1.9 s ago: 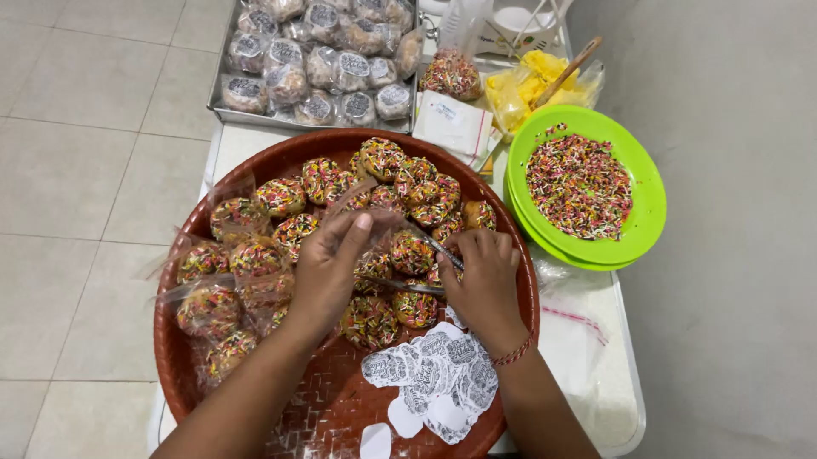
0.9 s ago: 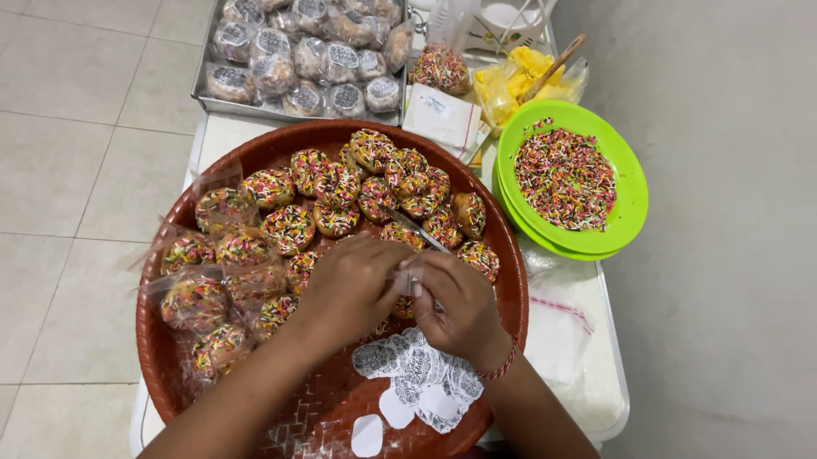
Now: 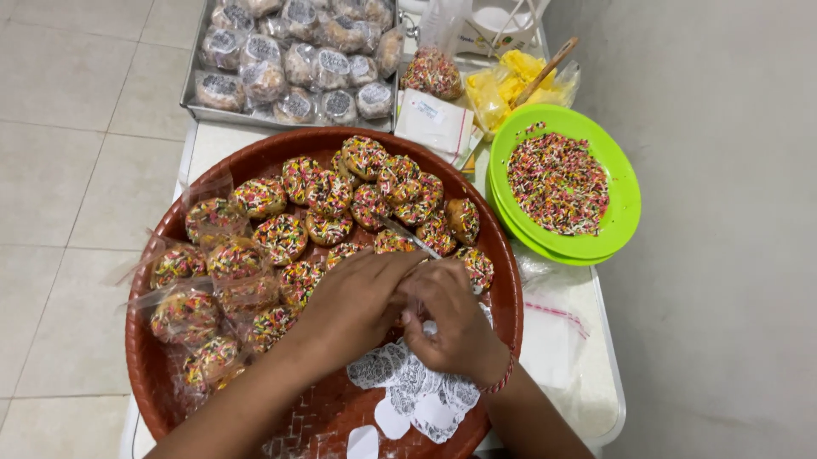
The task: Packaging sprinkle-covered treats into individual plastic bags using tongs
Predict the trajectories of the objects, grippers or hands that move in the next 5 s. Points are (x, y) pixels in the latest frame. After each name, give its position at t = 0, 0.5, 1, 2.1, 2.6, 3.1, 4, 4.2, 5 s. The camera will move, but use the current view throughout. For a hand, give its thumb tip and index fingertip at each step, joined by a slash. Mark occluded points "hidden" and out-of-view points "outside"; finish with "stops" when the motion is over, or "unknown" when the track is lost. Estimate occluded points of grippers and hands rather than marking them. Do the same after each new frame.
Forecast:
metal tongs: (419, 245) (419, 245) (419, 245) (419, 245) (419, 245) (419, 245) (412, 267) (411, 264) (462, 235)
clear plastic bag: (411, 293) (410, 296) (418, 296) (416, 261) (347, 221) (336, 216) (331, 218) (328, 215) (318, 213)
left hand: (401, 307)/(424, 254) (386, 314)/(416, 265) (391, 312)/(418, 261) (390, 241)/(374, 206) (292, 199)/(312, 188) (280, 197)/(302, 186) (275, 195)/(298, 184) (269, 193)/(295, 182) (258, 194)/(290, 182)
right hand: (405, 314)/(400, 291) (400, 318)/(385, 293) (396, 324)/(389, 309) (395, 315)/(389, 241) (426, 275)/(434, 235) (400, 273)/(413, 247) (437, 304)/(437, 243) (425, 297)/(426, 232) (482, 265)/(489, 207)

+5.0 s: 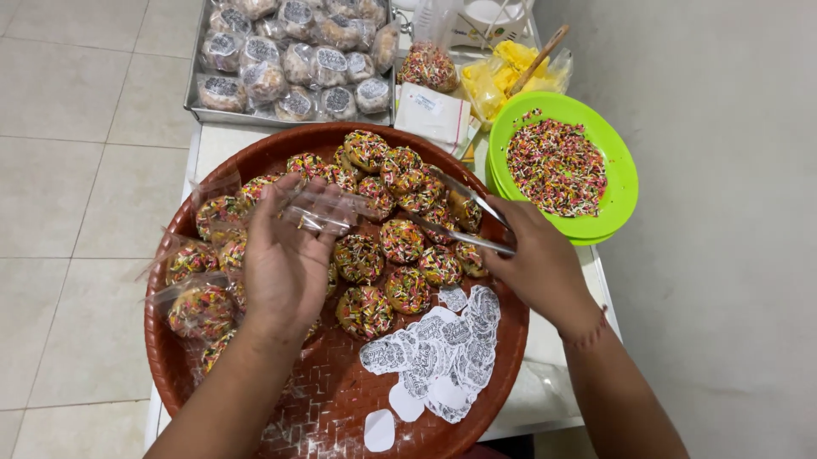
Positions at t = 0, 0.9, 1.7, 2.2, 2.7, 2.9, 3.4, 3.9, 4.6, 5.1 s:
metal tongs: (465, 219) (454, 203) (473, 280) (465, 279) (472, 277) (471, 282) (480, 292) (469, 288) (458, 276) (451, 279)
clear plastic bag: (323, 208) (318, 205) (319, 206) (314, 206) (318, 207) (337, 211) (377, 243) (385, 247) (396, 240) (383, 237)
sprinkle-covered treat: (402, 170) (410, 174) (422, 256) (419, 254) (427, 243) (418, 258) (417, 267) (414, 260) (411, 248) (400, 242)
left hand: (264, 192)/(294, 179) (259, 190)/(290, 179) (267, 188)/(295, 183) (262, 190)/(290, 182) (267, 190)/(292, 183) (284, 189)/(312, 181) (341, 216)/(366, 193) (352, 239)/(370, 193) (377, 231)/(367, 212) (394, 249)/(356, 201)
right hand: (485, 253)/(488, 197) (468, 231)/(473, 184) (489, 318)/(491, 261) (480, 315)/(481, 266) (490, 310)/(491, 260) (486, 321)/(484, 272) (494, 323)/(484, 275) (488, 323)/(481, 274) (481, 318)/(483, 264) (470, 317)/(476, 263)

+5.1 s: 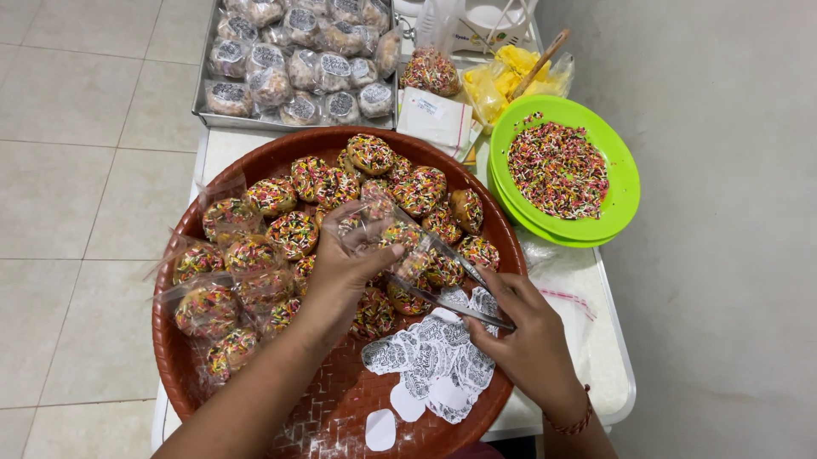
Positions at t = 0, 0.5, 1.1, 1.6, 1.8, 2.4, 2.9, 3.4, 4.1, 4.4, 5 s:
metal tongs: (453, 282) (469, 282) (471, 297) (471, 298) (466, 296) (457, 281) (449, 291) (445, 290) (445, 268) (429, 270) (418, 276)
clear plastic bag: (387, 240) (370, 227) (378, 232) (391, 232) (389, 230) (394, 238) (388, 233) (391, 233) (347, 220) (365, 231) (395, 240)
sprinkle-covered treat: (403, 245) (393, 238) (397, 241) (399, 240) (396, 240) (387, 229) (376, 224) (376, 225) (331, 217) (350, 225) (386, 239)
left hand: (398, 252)/(360, 204) (375, 234)/(335, 198) (383, 241)/(345, 202) (379, 234)/(369, 202) (385, 236)/(371, 194) (395, 248)/(375, 206) (378, 233)/(361, 207) (389, 237)/(361, 221) (338, 212)/(331, 218) (357, 217)/(356, 225) (391, 243)/(390, 232)
right hand: (473, 320)/(478, 265) (484, 320)/(483, 276) (484, 321)/(470, 295) (482, 321)/(470, 294) (477, 322)/(464, 295) (475, 312)/(464, 284) (469, 316)/(459, 291) (467, 315)/(457, 292) (460, 305)/(473, 246) (440, 303)/(457, 248) (429, 268)/(419, 249)

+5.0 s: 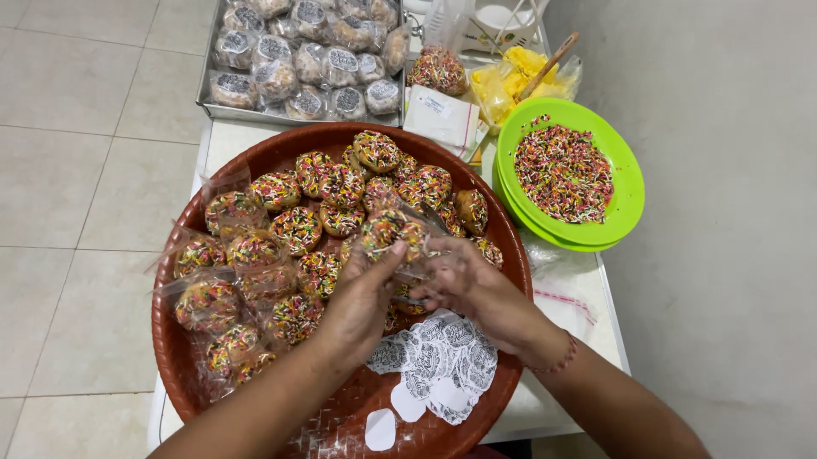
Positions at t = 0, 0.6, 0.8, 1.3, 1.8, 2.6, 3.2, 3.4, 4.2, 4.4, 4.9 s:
clear plastic bag: (402, 238) (390, 228) (336, 327) (294, 335) hidden hidden hidden hidden (317, 357) stops
sprinkle-covered treat: (393, 237) (378, 229) (333, 327) (296, 338) hidden hidden hidden hidden hidden (317, 354) (317, 354)
clear plastic bag: hidden hidden hidden hidden hidden (551, 324) (551, 329) (555, 322) (410, 263) (397, 250) (400, 253)
left hand: (399, 241)/(397, 230) (163, 260)/(178, 222) (151, 436)/(9, 447) (216, 394)/(141, 373) (316, 348)/(325, 317) (376, 312)/(385, 298) (387, 304)/(392, 288) (398, 295)/(402, 272) (379, 251)/(397, 212) (359, 262)/(377, 205) (364, 253)/(371, 194)
right hand: (437, 268)/(425, 248) (406, 242)/(409, 211) (353, 328)/(332, 318) (305, 348)/(297, 330) (451, 282)/(446, 237) (544, 326)/(549, 339) (556, 330)/(558, 341) (575, 328)/(580, 333) (453, 299)/(434, 297) (458, 285)/(427, 268) (445, 273)/(438, 264)

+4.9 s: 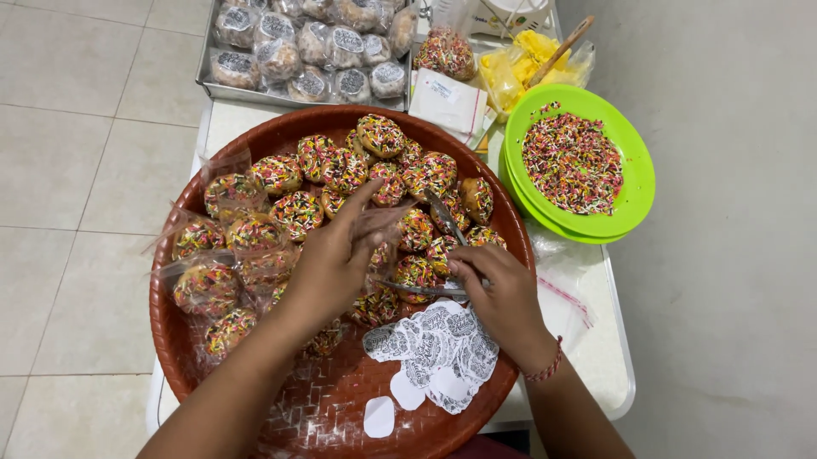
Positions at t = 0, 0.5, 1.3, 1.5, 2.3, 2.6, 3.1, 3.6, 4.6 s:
clear plastic bag: (406, 242) (418, 249) (415, 233) (413, 246) (408, 240) (412, 243) (443, 240) (419, 252) (348, 210)
left hand: (369, 241)/(377, 181) (402, 268)/(402, 196) (424, 288)/(417, 204) (421, 287)/(403, 194) (370, 221)/(350, 193) (375, 223)/(362, 196) (427, 266)/(393, 194) (426, 259)/(386, 177) (317, 199)/(308, 164)
right hand: (451, 264)/(444, 255) (459, 288)/(445, 261) (425, 264)/(412, 249) (426, 256)/(417, 245) (421, 265)/(410, 237) (415, 267)/(401, 243) (432, 267)/(423, 216) (422, 274)/(393, 245) (464, 241)/(456, 222)

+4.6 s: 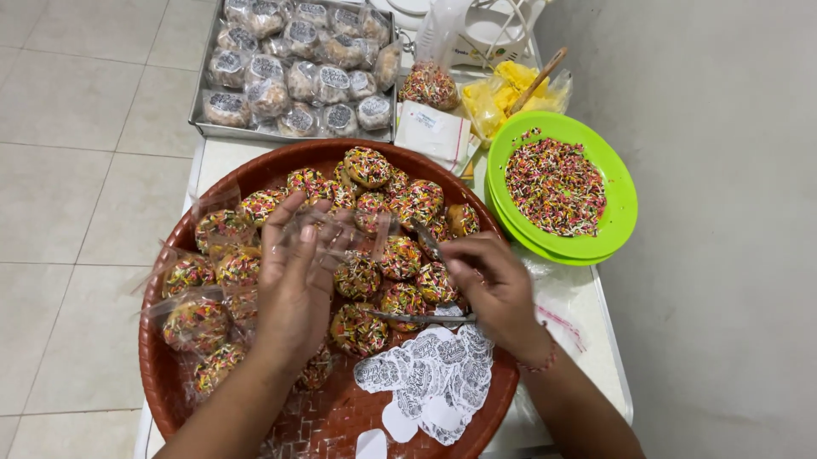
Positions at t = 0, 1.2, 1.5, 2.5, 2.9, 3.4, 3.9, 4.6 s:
metal tongs: (430, 283) (434, 286) (428, 285) (397, 225) (392, 220) (422, 238) (450, 271) (445, 284)
clear plastic bag: (338, 237) (328, 233) (325, 227) (289, 223) (288, 223) (307, 219) (336, 232) (342, 236)
sprinkle-covered treat: (333, 199) (333, 199) (333, 199) (333, 199) (332, 198) (365, 212) (393, 254) (382, 273)
left hand: (308, 228)/(299, 194) (292, 226)/(291, 195) (278, 224)/(280, 194) (248, 219)/(254, 194) (247, 219)/(256, 195) (264, 222)/(268, 192) (292, 231)/(294, 203) (311, 236)/(308, 207)
right hand: (452, 263)/(444, 245) (447, 329)/(448, 254) (453, 322)/(452, 243) (412, 261)/(415, 213) (400, 245)/(403, 206) (454, 273)/(446, 222) (475, 301)/(468, 257) (471, 307)/(460, 265)

